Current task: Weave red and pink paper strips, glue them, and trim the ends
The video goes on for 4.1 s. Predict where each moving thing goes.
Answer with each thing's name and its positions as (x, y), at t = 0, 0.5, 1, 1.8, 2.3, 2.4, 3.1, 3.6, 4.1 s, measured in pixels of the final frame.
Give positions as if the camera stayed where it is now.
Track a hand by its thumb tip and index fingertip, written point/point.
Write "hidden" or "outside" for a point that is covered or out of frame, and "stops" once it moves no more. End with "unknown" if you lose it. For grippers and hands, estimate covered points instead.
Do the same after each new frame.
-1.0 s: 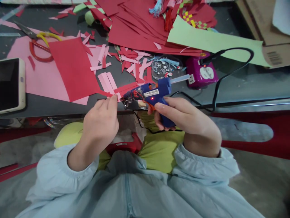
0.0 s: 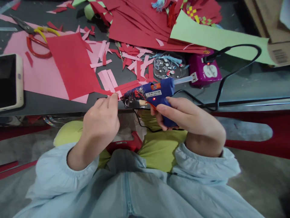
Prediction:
blue hot glue gun: (153, 96) (153, 96) (153, 94) (150, 95) (155, 95) (156, 95) (198, 64) (195, 65) (195, 64)
right hand: (154, 107)/(157, 121) (152, 108)/(159, 123) (151, 108)/(160, 122) (149, 108)/(160, 125) (154, 107)/(163, 124) (157, 105)/(161, 120) (190, 77)/(173, 89) (186, 79)/(178, 95) (186, 78)/(177, 95)

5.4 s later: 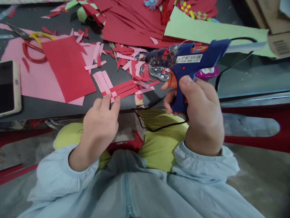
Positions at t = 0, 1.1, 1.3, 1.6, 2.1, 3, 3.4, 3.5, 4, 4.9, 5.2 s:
blue hot glue gun: (186, 64) (182, 65) (181, 66) (180, 66) (180, 67) (177, 67) stops
left hand: (110, 116)/(118, 99) (103, 112)/(110, 90) (104, 112)/(110, 93) (101, 111)/(109, 91) (97, 107)/(105, 89) (104, 109)/(115, 97) (106, 110)/(118, 94) (106, 110)/(118, 93) (107, 109)/(118, 92) (111, 101)/(115, 81) (115, 97)/(115, 81)
right hand: (177, 78)/(167, 93) (175, 80)/(164, 94) (175, 80)/(163, 93) (174, 81)/(163, 94) (175, 80)/(164, 96) (172, 80)/(161, 94) (172, 80)/(162, 96) (173, 80)/(162, 96) (173, 80)/(164, 96) (170, 81)/(162, 95) (170, 82)/(167, 98)

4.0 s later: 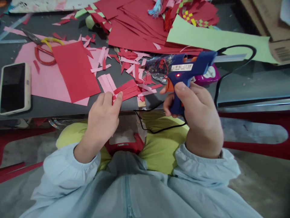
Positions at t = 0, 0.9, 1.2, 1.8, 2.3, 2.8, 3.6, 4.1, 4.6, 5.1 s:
blue hot glue gun: (179, 71) (178, 71) (178, 71) (179, 72) (184, 69) (171, 77) (142, 91) stops
left hand: (111, 110)/(121, 94) (115, 102)/(119, 83) (118, 99)/(119, 83) (121, 95)/(118, 91) (115, 93)/(112, 88) (108, 94)/(109, 85) stops
right hand: (175, 83)/(166, 98) (172, 84)/(165, 97) (172, 84)/(169, 101) (173, 83)/(166, 96) (176, 81)/(166, 92) (165, 87)/(157, 104) (141, 102)/(144, 116) (141, 104)/(147, 118) (140, 101)/(146, 117) (140, 101)/(145, 116)

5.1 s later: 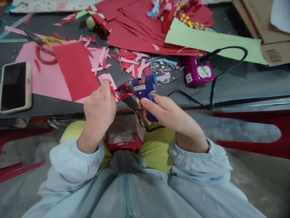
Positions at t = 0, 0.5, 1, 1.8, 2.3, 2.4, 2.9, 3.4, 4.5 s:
blue hot glue gun: (140, 90) (142, 90) (142, 91) (142, 89) (169, 68) (168, 70) (165, 71) (163, 72) (161, 73)
left hand: (107, 95)/(108, 85) (107, 95)/(109, 85) (107, 95)/(109, 85) (107, 95)/(108, 85) (112, 96)/(111, 88) (111, 98)/(114, 93) (114, 99)/(116, 95) (113, 101)/(115, 98) (112, 104)/(117, 93)
right hand: (139, 99)/(144, 114) (141, 100)/(146, 116) (141, 101)/(145, 115) (141, 99)/(147, 114) (163, 78)/(153, 93) (161, 78)/(152, 95) (158, 79)/(152, 95) (159, 81)/(154, 97) (156, 81)/(151, 97)

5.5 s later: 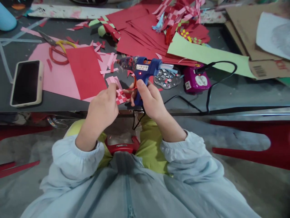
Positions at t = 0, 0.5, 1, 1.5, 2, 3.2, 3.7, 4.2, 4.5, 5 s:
left hand: (112, 101)/(119, 89) (101, 98)/(109, 80) (106, 89)/(111, 71) (108, 88)/(114, 72) (107, 86)/(112, 71) (108, 82)/(114, 70) (114, 87)/(113, 69) (117, 97)/(118, 97) (117, 101)/(118, 102) (117, 103)/(118, 105)

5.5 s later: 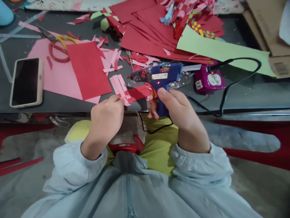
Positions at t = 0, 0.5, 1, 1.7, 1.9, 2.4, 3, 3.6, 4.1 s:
blue hot glue gun: (159, 79) (152, 93) (152, 93) (150, 93) (152, 93) (156, 88) (177, 72) (175, 73) (173, 73)
left hand: (121, 106)/(122, 106) (120, 106)/(121, 106) (120, 106)/(122, 105) (120, 106)/(122, 105) (121, 106)/(122, 106) (120, 106)/(121, 106) (123, 104)/(122, 105) (124, 103)/(122, 99) (124, 104)/(121, 98)
right hand: (158, 87)/(151, 103) (151, 103)/(155, 118) (152, 103)/(158, 122) (151, 102)/(153, 116) (152, 102)/(154, 115) (156, 99)/(156, 115) (174, 80)/(160, 96) (172, 80)/(160, 98) (168, 83)/(160, 98)

